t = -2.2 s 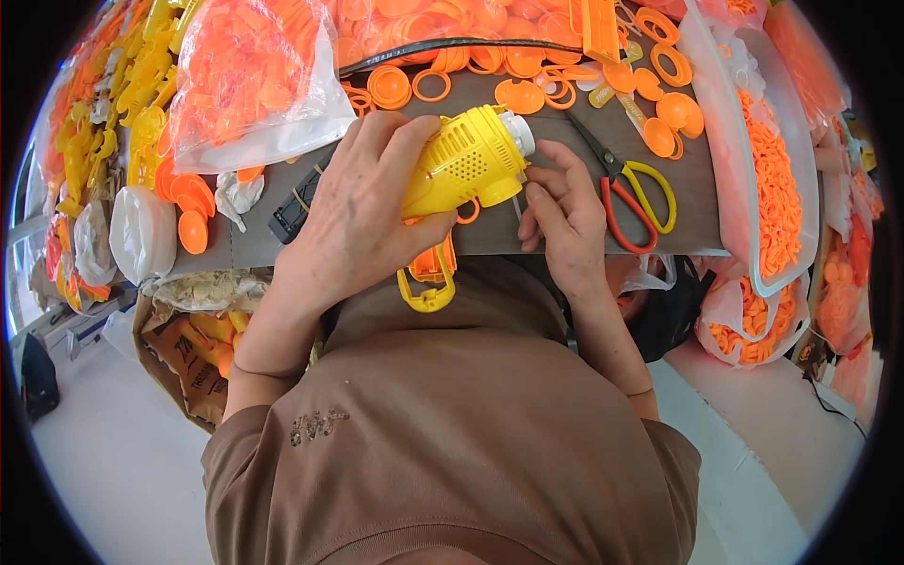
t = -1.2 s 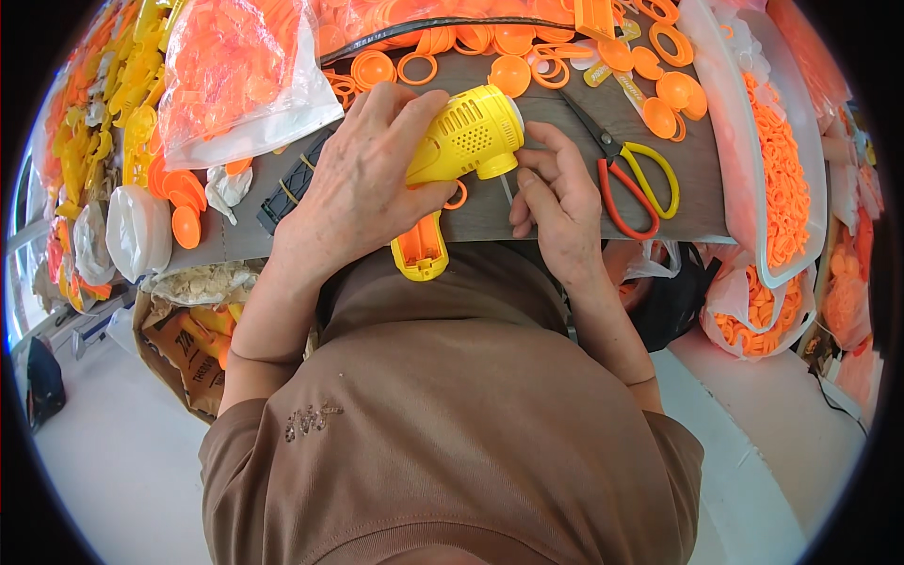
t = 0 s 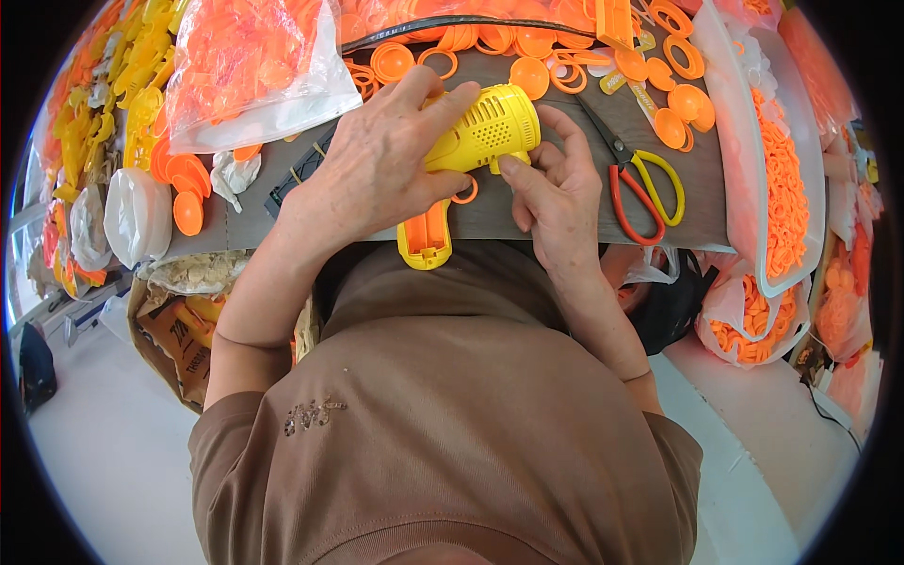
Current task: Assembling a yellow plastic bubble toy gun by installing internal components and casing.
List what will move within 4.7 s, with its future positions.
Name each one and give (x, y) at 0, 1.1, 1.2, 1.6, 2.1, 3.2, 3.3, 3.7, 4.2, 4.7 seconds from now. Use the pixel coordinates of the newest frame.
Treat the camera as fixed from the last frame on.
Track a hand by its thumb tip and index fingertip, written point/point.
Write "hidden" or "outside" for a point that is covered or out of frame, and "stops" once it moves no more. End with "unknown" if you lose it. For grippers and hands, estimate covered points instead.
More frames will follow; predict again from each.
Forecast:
yellow bubble gun body: (441, 172) (421, 192) (415, 194) (399, 221) (369, 207) (392, 240) (398, 252) (416, 246) (417, 139) (370, 137)
yellow vented casing half: (473, 134) (372, 228) (369, 236) (374, 278) (338, 262) (421, 261) (422, 275) (445, 266) (450, 164) (419, 163)
left hand: (450, 178)/(469, 88) (400, 277)/(389, 142) (396, 285)/(383, 148) (390, 293)/(385, 184) (369, 287)/(369, 180) (385, 252)/(389, 161) (384, 253)/(390, 162) (404, 265)/(448, 149) (410, 188)/(402, 64) (399, 180)/(379, 61)
right hand: (506, 159)/(531, 114) (469, 252)/(505, 114) (464, 253)/(498, 113) (449, 272)/(471, 118) (432, 290)/(465, 122) (436, 301)/(432, 143) (438, 296)/(436, 167) (453, 293)/(462, 160) (482, 167)/(509, 153) (457, 130)/(493, 143)

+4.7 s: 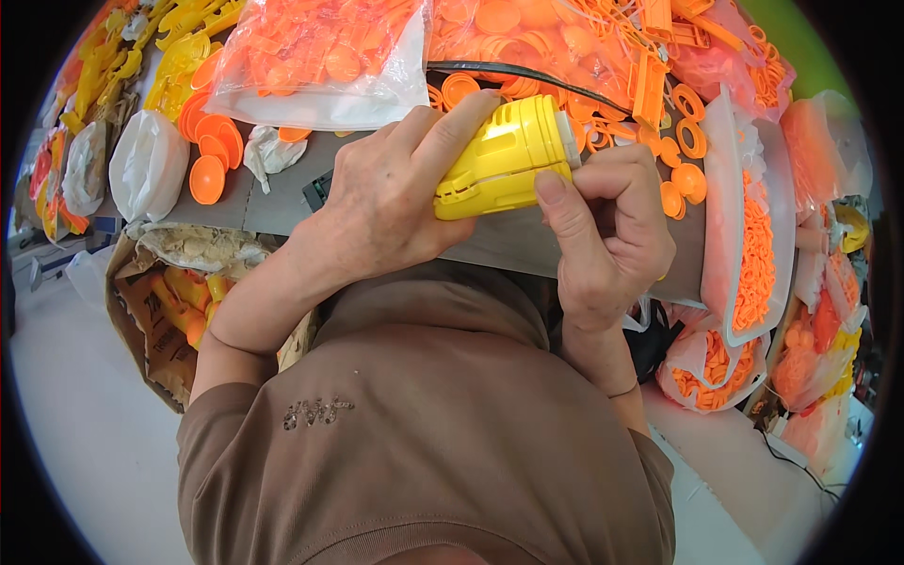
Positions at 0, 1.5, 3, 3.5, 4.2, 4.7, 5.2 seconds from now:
yellow bubble gun body: (497, 164) (499, 189) (491, 188) (460, 140) (345, 171) (347, 184) (357, 206)
yellow vented casing half: (497, 194) (504, 214) (486, 209) (436, 155) (312, 193) (319, 204) (342, 233)
left hand: (456, 202)/(485, 95) (457, 216)/(498, 115) (478, 188)/(451, 140) (482, 210)/(490, 76) (262, 200)/(339, 84) (266, 225)/(338, 69) (308, 282)/(339, 113)
right hand: (545, 177)/(571, 195) (503, 278)/(537, 102) (489, 218)/(557, 138) (441, 173)/(509, 29) (442, 255)/(452, 168) (439, 328)/(457, 209) (457, 347)/(490, 221)

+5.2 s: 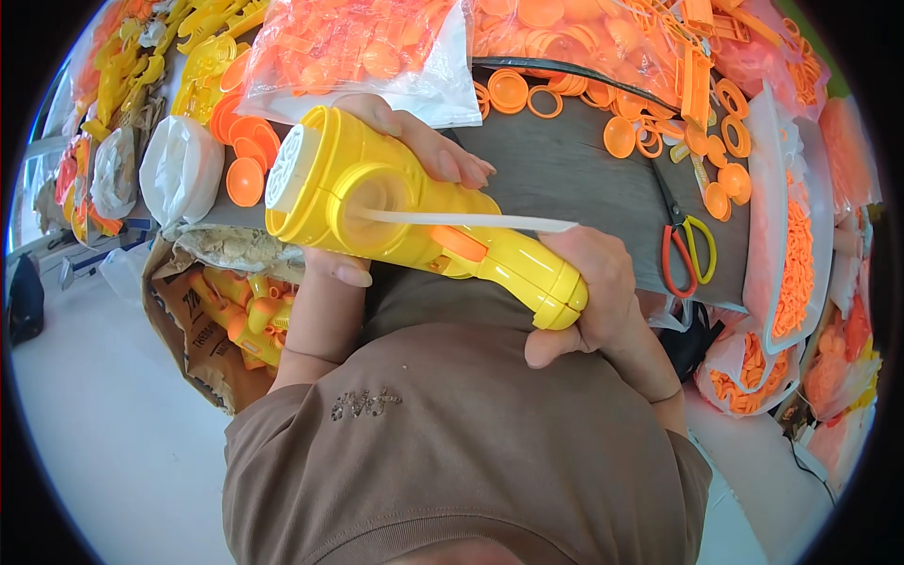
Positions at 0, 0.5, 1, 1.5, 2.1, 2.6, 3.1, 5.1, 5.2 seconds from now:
yellow bubble gun body: (410, 219) (416, 209) (410, 203) (413, 144) (413, 162) (421, 189) (415, 205) (476, 251) (478, 268)
yellow vented casing half: (395, 247) (389, 236) (379, 219) (386, 149) (392, 169) (404, 195) (396, 213) (459, 291) (462, 311)
orange dome cap: (619, 137) (619, 137) (619, 137) (619, 137) (575, 182) (560, 224) (542, 232) hidden hidden
small orange ring: (545, 102) (545, 102) (545, 102) (545, 102) (545, 102) (545, 102) (545, 102) (543, 252) (544, 274)
left hand: (359, 295)/(387, 122) (308, 281)/(367, 84) (276, 249)/(360, 86) (314, 114)/(373, 67) (350, 125)/(385, 77) (362, 160)/(415, 102) (353, 190)/(405, 123) (499, 311)/(492, 201) (494, 333)/(497, 225)
right hand: (510, 358)/(546, 233) (516, 369)/(539, 208) (482, 303)/(504, 201) (598, 152)/(609, 128) (578, 194)/(566, 166) (554, 247)/(553, 191) (545, 244)/(537, 190) (530, 279)/(552, 252) (528, 298)/(553, 273)

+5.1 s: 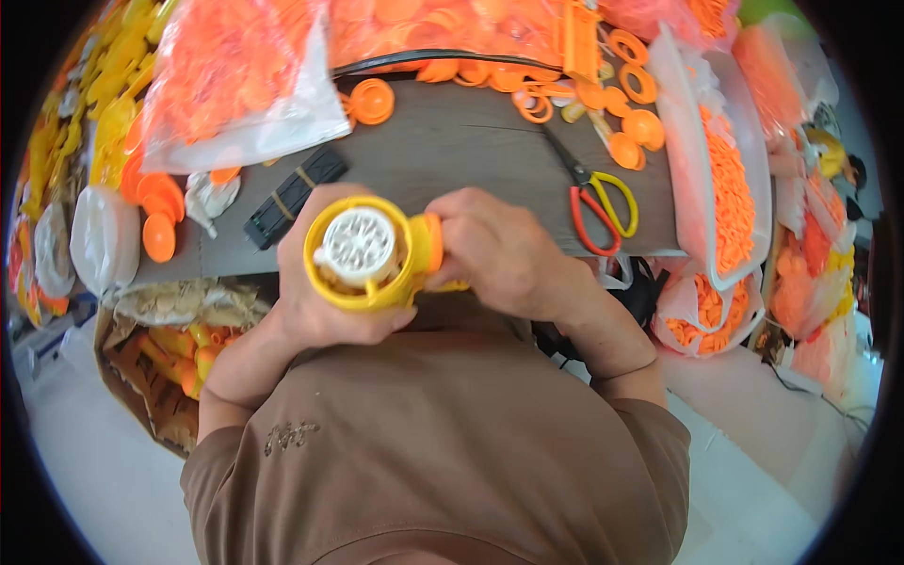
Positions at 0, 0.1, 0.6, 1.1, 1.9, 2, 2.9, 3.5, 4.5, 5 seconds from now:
yellow bubble gun body: (364, 257) (370, 273) (393, 248) (403, 247) (446, 227) (444, 228) (415, 266) (412, 287) stops
yellow vented casing half: (356, 299) (362, 319) (389, 262) (397, 256) (438, 246) (436, 247) (408, 257) (404, 279) stops
small orange ring: (431, 243) (436, 265) (440, 220) (455, 220) (501, 207) (500, 207) (469, 261) hidden (467, 255) (467, 265)
large orange nozzle ring: (637, 83) (637, 83) (637, 83) (646, 69) (410, 123) (407, 125) (407, 216) (417, 247) (422, 225) (422, 238)
left hand: (402, 311)/(370, 204) (401, 334)/(380, 226) (410, 289)/(396, 184) (422, 276)/(423, 185) (473, 270)/(430, 121) (473, 270)/(429, 119) (443, 289)/(460, 218) (437, 305)/(451, 233) (443, 292)/(432, 194) (444, 304)/(433, 205)
right hand: (427, 273)/(438, 241) (430, 292)/(445, 262) (594, 113)/(594, 107) (653, 80)/(658, 88) (450, 126)/(426, 90) (452, 122)/(421, 88) (441, 265)/(378, 186) (432, 270)/(391, 219) (456, 270)/(452, 210) (441, 285)/(448, 239)

